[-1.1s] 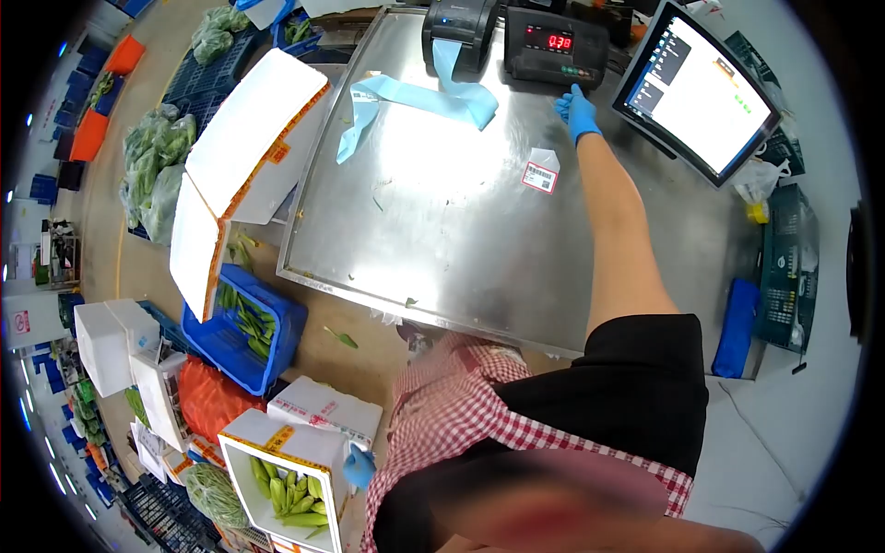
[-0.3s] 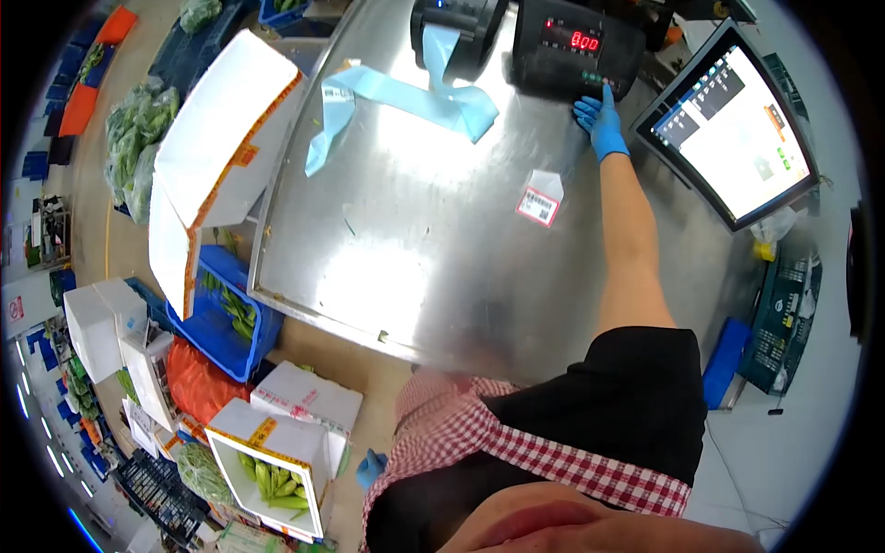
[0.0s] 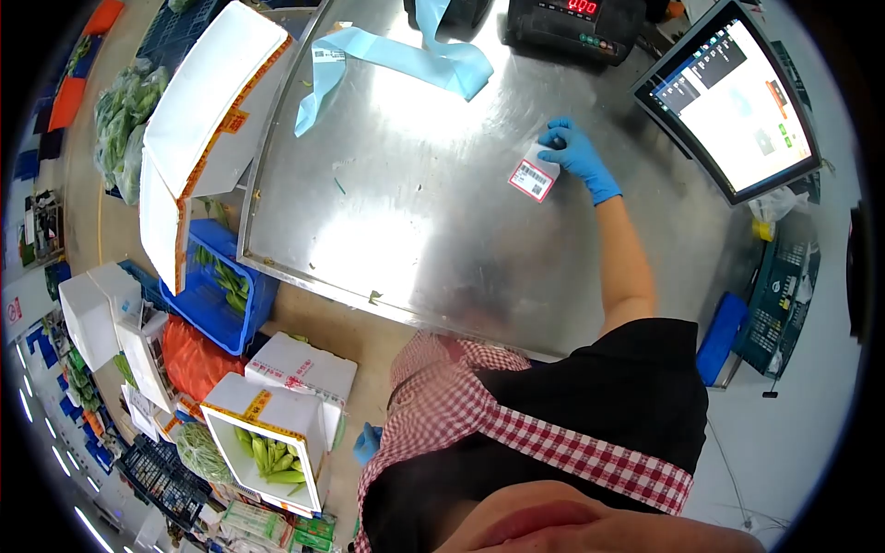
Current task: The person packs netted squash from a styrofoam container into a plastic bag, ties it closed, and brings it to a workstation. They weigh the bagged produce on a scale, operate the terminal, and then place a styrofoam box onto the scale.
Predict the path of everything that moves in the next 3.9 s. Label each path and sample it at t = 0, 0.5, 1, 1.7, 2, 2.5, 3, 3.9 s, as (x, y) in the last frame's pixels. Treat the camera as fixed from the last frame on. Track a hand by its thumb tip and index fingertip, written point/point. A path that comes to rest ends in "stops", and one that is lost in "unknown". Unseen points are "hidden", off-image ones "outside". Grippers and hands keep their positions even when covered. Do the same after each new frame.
white barcode label with red border: (535, 174) outside outside hidden hidden hidden hidden hidden
left hand: (365, 424)/(379, 431) (370, 430)/(382, 434) (368, 431)/(380, 431) (403, 464)/(413, 458) (441, 504)/(443, 497) (417, 515)/(417, 509) (370, 541)/(369, 536) (350, 552)/(348, 547)
right hand: (542, 151)/(544, 139) outside outside (358, 378)/(344, 370) (329, 472)/(320, 469) (331, 510)/(327, 507) (291, 515)/(290, 512) (286, 526)/(283, 522)

